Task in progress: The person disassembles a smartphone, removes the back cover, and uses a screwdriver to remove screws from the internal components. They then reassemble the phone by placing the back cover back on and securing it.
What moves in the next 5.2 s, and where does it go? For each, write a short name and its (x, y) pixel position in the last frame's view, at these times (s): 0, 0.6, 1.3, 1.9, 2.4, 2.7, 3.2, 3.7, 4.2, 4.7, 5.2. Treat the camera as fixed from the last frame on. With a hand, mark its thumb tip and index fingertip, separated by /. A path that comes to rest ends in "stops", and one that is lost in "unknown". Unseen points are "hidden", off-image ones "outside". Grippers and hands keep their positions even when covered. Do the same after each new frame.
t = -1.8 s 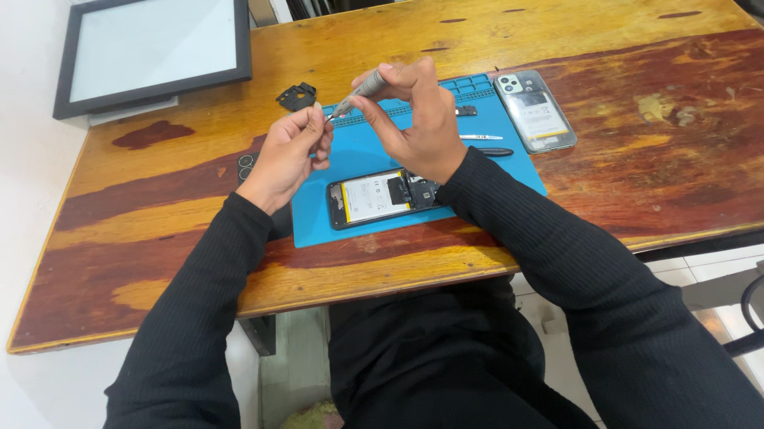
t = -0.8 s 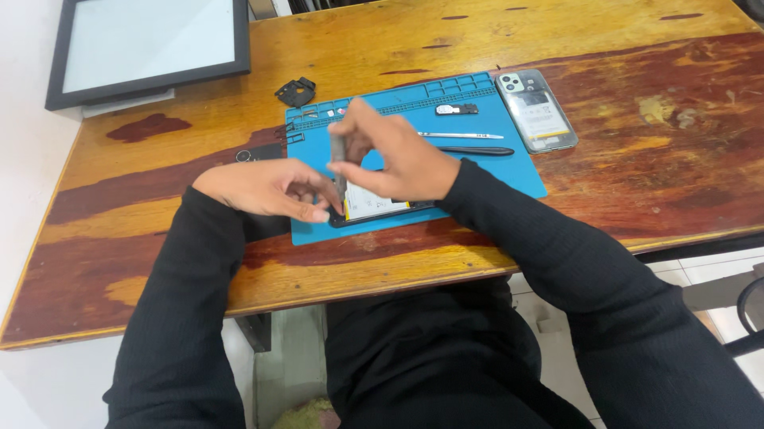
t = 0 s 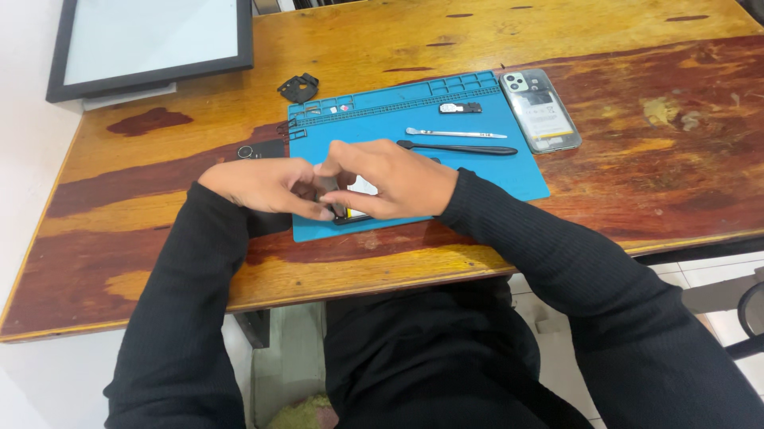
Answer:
silver precision screwdriver: (333, 193) (328, 190) (327, 190) (327, 192) (322, 200) (330, 163) (409, 59) (423, 72) (417, 78) (410, 80) (411, 80)
left hand: (326, 216)/(332, 213) (319, 168)/(328, 172) (314, 159)/(323, 157) (313, 154)/(322, 149) (319, 163)/(326, 145) (346, 157)/(349, 130) (357, 138)/(347, 138) (378, 107)/(377, 133) (360, 106)/(366, 126) stops
right hand: (330, 202)/(337, 176) (320, 197)/(322, 176) (319, 203)/(324, 189) (319, 204)/(311, 187) (338, 229)/(318, 186) (334, 180)/(325, 136) (402, 69)/(425, 23) (418, 83)/(450, 40) (410, 90)/(445, 53) (406, 91)/(442, 59) (405, 91)/(440, 60)

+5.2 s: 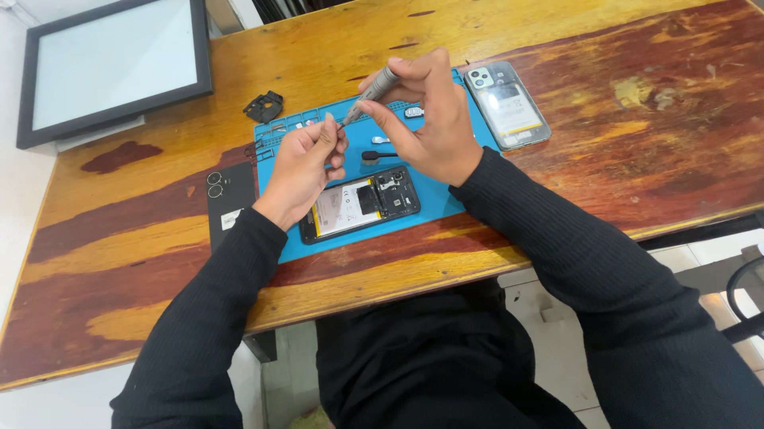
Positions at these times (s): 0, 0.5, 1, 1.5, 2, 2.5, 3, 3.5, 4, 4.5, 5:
silver precision screwdriver: (371, 94) (372, 94) (371, 127) (366, 153) (358, 166) (361, 173) (364, 174) (369, 109) (384, 97) (385, 98) (388, 82)
left hand: (331, 118)/(343, 144) (333, 119)/(345, 145) (353, 163)/(363, 180) (368, 202)/(374, 198) (361, 199)/(365, 198) (350, 193)/(359, 178) (350, 196)/(360, 173) (384, 224)/(384, 171) (396, 218)/(393, 172) (386, 235)/(358, 171) (388, 233)/(358, 178)
right hand: (368, 105)/(397, 71) (370, 105)/(398, 72) (366, 135)/(377, 95) (364, 164)/(357, 126) (354, 175)/(358, 143) (351, 164)/(361, 147) (351, 171)/(365, 154) (366, 125)/(365, 102) (379, 109)/(377, 76) (378, 111)/(379, 79) (384, 96)/(385, 63)

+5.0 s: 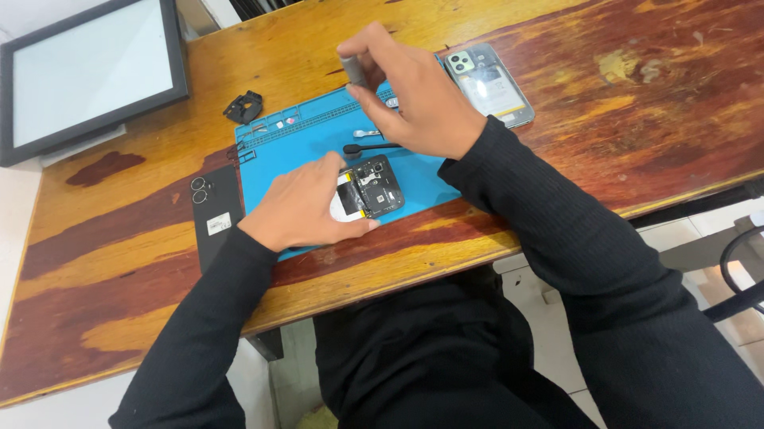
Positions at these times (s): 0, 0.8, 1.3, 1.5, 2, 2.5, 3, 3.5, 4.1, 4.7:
silver precision screwdriver: (356, 75) (348, 173) (337, 193) (337, 199) (339, 202) (342, 206) stops
black smartphone body: (345, 197) (259, 151) (263, 146) (268, 143) (276, 140) (291, 142) (312, 115) (318, 120) (341, 153) (328, 158)
left hand: (374, 229)/(340, 175) (226, 128)/(287, 101) (194, 117)/(269, 112) (213, 111)/(270, 114) (242, 111)/(272, 115) (275, 124)/(283, 110) (274, 118)/(294, 94) (284, 126)/(300, 103) (299, 130)/(324, 125) (270, 118)/(306, 124)
right hand: (355, 90)/(351, 55) (353, 180)/(337, 159) (344, 198)/(328, 186) (339, 204)/(328, 187) (317, 189)/(335, 178) (311, 177)/(337, 171) (342, 107)/(344, 132) (344, 98)/(333, 119) (351, 82)/(349, 119) (331, 116)/(340, 157)

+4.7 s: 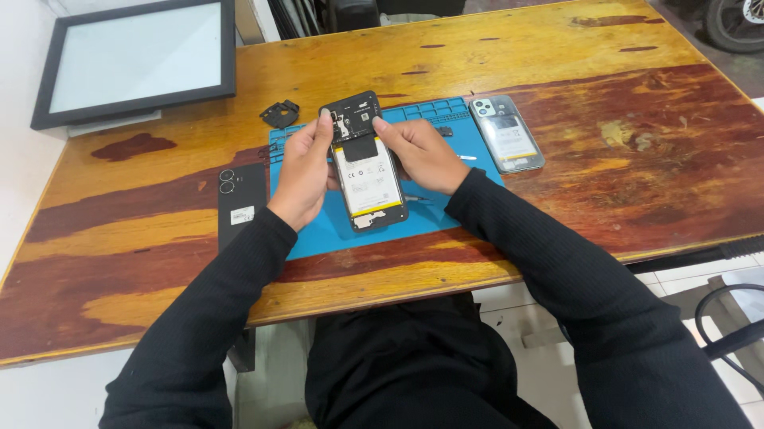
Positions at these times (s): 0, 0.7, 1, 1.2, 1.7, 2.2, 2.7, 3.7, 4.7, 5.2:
silver precision screwdriver: (407, 198) (389, 190) (394, 185) stops
black smartphone body: (364, 161) (300, 158) (327, 161) (341, 158) (365, 142) (366, 143) (362, 140) (347, 162) (313, 152) (309, 149)
black phone back cover: (242, 207) (242, 207) (242, 207) (242, 207) (242, 207) (252, 204) (339, 163) (336, 163) (282, 156) (288, 151)
left hand: (323, 115)/(351, 127) (331, 135)/(302, 123) (348, 141)/(333, 136) (351, 135)/(332, 128) (287, 198)/(254, 138) (260, 218)/(243, 159) (300, 122)/(303, 124) (338, 137)/(366, 115) (301, 139)/(310, 96) (310, 140)/(305, 96)
right hand: (379, 124)/(376, 162) (386, 199)/(391, 187) (372, 189)/(381, 167) (356, 205)/(352, 161) (374, 165)/(369, 148) (375, 165)/(368, 145) (373, 165)/(358, 144) (375, 146)/(353, 158) (344, 217)/(323, 171) (340, 220)/(319, 168)

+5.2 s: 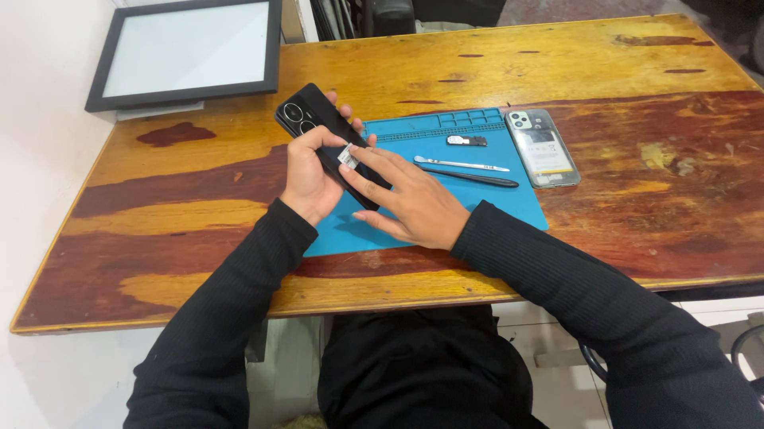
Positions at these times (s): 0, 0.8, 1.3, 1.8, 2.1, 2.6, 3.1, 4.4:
black smartphone body: (334, 149) (331, 141) (330, 144) (334, 147) (328, 142) (331, 147) (349, 159) (362, 169)
black phone back cover: (334, 147) (335, 140) (338, 141) (337, 146) (328, 139) (334, 144) (352, 156) (371, 166)
left hand: (336, 140)/(334, 97) (325, 148)/(339, 85) (321, 155)/(345, 79) (334, 164)/(335, 92) (338, 144)/(326, 98) (271, 98)/(317, 105) (286, 106)/(347, 114) (309, 141)/(372, 134)
right hand: (359, 220)/(343, 168) (377, 167)/(386, 142) (384, 168)/(382, 196) (383, 165)/(379, 164) (360, 203)/(347, 167) (363, 208)/(342, 174) (362, 213)/(339, 165) (357, 212)/(337, 167)

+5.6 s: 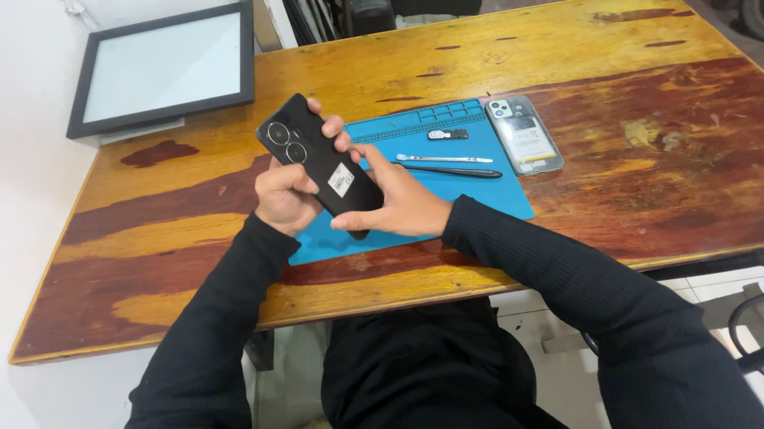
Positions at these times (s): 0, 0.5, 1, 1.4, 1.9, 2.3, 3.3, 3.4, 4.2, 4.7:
black smartphone body: (321, 166) (325, 170) (344, 161) (350, 197) stops
black phone back cover: (321, 164) (325, 169) (344, 160) (350, 195) (361, 198) (358, 198) stops
left hand: (304, 187)/(315, 107) (320, 191)/(327, 111) (332, 154)/(334, 97) (325, 241)/(341, 166) (333, 233)/(342, 175) (331, 231)/(336, 177) (327, 182)/(303, 153) (328, 178)/(306, 154) (353, 229)/(352, 181) (349, 231)/(350, 178)
right hand: (338, 227)/(342, 148) (338, 229)/(332, 166) (357, 212)/(357, 182) (375, 235)/(380, 175) (385, 232)/(387, 178) (384, 230)/(388, 169) (469, 120)/(459, 117) (475, 112)/(466, 108) (413, 180)/(418, 164) (403, 222)/(400, 174)

